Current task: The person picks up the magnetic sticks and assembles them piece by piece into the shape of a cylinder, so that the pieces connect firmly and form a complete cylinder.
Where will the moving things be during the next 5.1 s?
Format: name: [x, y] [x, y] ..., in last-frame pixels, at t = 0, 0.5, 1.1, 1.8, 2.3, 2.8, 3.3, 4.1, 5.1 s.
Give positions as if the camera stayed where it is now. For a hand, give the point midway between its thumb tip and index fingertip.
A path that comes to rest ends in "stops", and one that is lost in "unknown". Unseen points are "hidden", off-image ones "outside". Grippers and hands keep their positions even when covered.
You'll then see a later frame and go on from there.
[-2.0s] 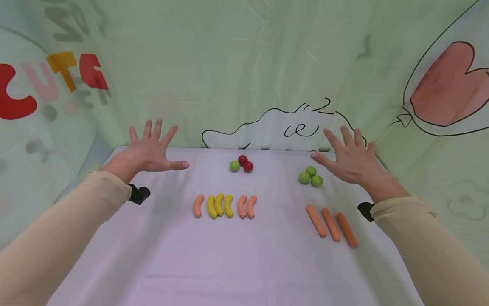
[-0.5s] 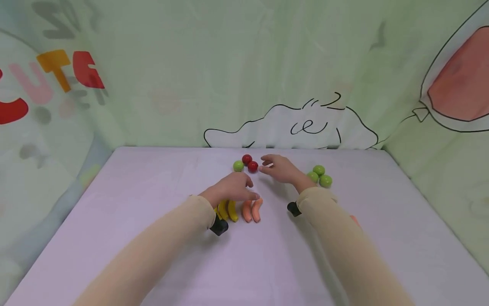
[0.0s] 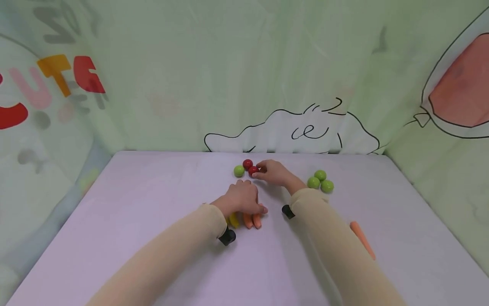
curved pink magnetic stick: [257, 219] [256, 220] [256, 214] [240, 220] [245, 244] [245, 249] [240, 254] [238, 254] [236, 251]
curved pink magnetic stick: [248, 219] [248, 219] [248, 219] [248, 219] [248, 219] [248, 219] [248, 219] [246, 218] [276, 249]
red magnetic ball: [253, 172] [254, 172] [265, 174] [274, 204] [267, 226] [264, 233] [262, 245] [261, 246] [257, 243]
left hand: [271, 210] [270, 211] [271, 205] [254, 214] [263, 237] [265, 241] [259, 251] [258, 249] [255, 249]
right hand: [266, 171] [267, 173] [277, 176] [288, 207] [278, 229] [274, 236] [274, 247] [263, 215] [290, 253]

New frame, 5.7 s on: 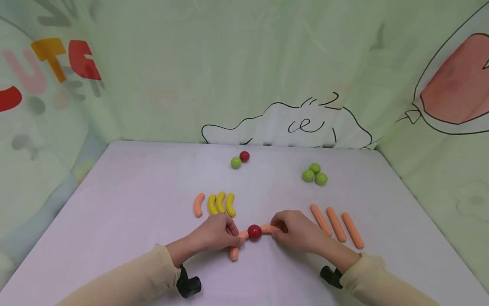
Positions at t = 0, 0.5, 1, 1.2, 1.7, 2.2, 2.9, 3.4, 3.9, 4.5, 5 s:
curved pink magnetic stick: [237, 244] [249, 258] [251, 259] [250, 258] [250, 256] [257, 259] [284, 256] [285, 249] [281, 246] [284, 245] [286, 247]
curved pink magnetic stick: [271, 229] [266, 222] [268, 221] [269, 221] [269, 221] [263, 220] [255, 229] [247, 242] stops
red magnetic ball: [254, 232] [255, 233] [255, 233] [256, 233] [257, 235] [257, 238] [266, 245] [266, 251] stops
left hand: [252, 242] [259, 253] [260, 251] [259, 240] [266, 234] [263, 237] [261, 227] [251, 246] [252, 244] [254, 244] [257, 242]
right hand: [283, 232] [277, 222] [286, 221] [295, 229] [270, 271] [276, 274] [302, 260] [302, 244] [298, 242] [300, 238] [297, 241]

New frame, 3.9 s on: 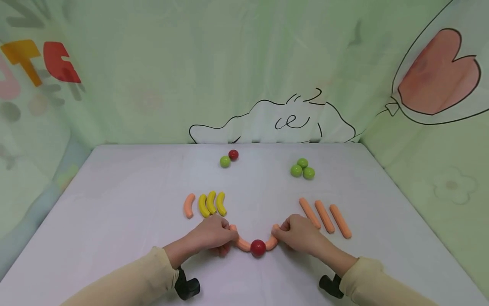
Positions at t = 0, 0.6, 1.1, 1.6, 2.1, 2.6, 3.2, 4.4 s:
curved pink magnetic stick: [273, 241] [275, 240] [277, 241] [276, 241] [275, 242] [273, 244] [266, 257] [265, 264]
red magnetic ball: [258, 248] [260, 250] [259, 248] [256, 245] [255, 244] [253, 245] [245, 251] [244, 255]
left hand: [244, 241] [246, 240] [249, 239] [250, 231] stops
right hand: [289, 236] [291, 232] [287, 235] [288, 238] [287, 238] [287, 241] [290, 240] [249, 157]

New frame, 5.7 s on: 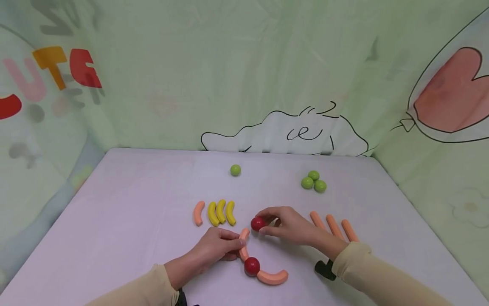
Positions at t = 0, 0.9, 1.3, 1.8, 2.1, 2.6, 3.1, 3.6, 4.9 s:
curved pink magnetic stick: [273, 279] [268, 284] [260, 287] [261, 287] [261, 287] [262, 286] [266, 285] stops
curved pink magnetic stick: [243, 245] [241, 246] [237, 244] [237, 244] [237, 244] [236, 246] [231, 254] [228, 258] [228, 259]
red magnetic ball: [251, 266] [247, 268] [241, 268] [241, 268] [242, 268] [242, 268] [244, 275] stops
red magnetic ball: [258, 224] [253, 227] [252, 228] [251, 229] [250, 229] [249, 229] [238, 233] [232, 235] [232, 233]
green magnetic ball: [235, 170] [235, 170] [235, 170] [235, 170] [235, 170] [235, 170] [235, 170] [235, 170] [257, 195]
left hand: [257, 241] [255, 242] [252, 241] [252, 241] [252, 241] [251, 241] [245, 250] [242, 254] [241, 255]
right hand: [269, 225] [265, 228] [264, 229] [264, 230] [264, 230] [265, 228] [274, 225] [273, 216] [268, 193]

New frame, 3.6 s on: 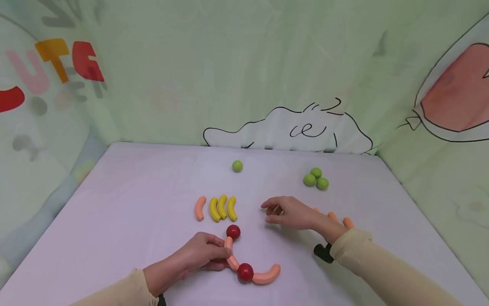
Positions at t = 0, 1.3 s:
green magnetic ball: [238, 166] [259, 192]
right hand: [275, 213] [270, 190]

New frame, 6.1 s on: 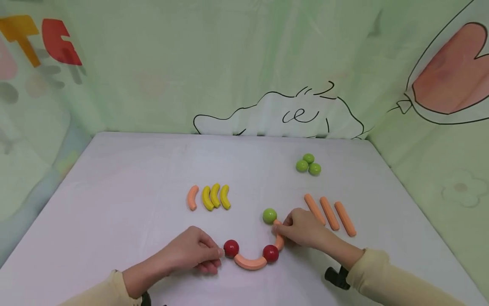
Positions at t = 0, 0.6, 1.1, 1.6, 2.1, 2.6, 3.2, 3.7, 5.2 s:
curved pink magnetic stick: [280, 235] [281, 230] [281, 228] [280, 227] [280, 227] [277, 229] [273, 226] [270, 223] [261, 225]
curved pink magnetic stick: [250, 264] [255, 263] [256, 263] [265, 269] [266, 270] [271, 275] [269, 273] [271, 270] [268, 265]
curved pink magnetic stick: [192, 197] [192, 198] [191, 196] [238, 223] [246, 224] [243, 232] [242, 232] [240, 236] [234, 246]
red magnetic ball: [270, 253] [275, 249] [276, 249] [280, 250] [280, 250] [281, 252] [278, 249] [280, 242] [276, 241]
red magnetic ball: [231, 248] [235, 251] [236, 251] [243, 262] [243, 263] [247, 273] [246, 272] [251, 270] [246, 266]
green magnetic ball: [270, 216] [268, 212] [267, 212] [263, 213] [263, 213] [258, 217] [255, 217] [251, 218] [242, 225]
left hand: [234, 256] [201, 197] [206, 200] [251, 222] [259, 223] [258, 232] [256, 232] [252, 235] [247, 246]
right hand: [291, 234] [291, 226] [291, 226] [288, 225] [288, 225] [285, 227] [286, 254] [284, 268] [288, 244]

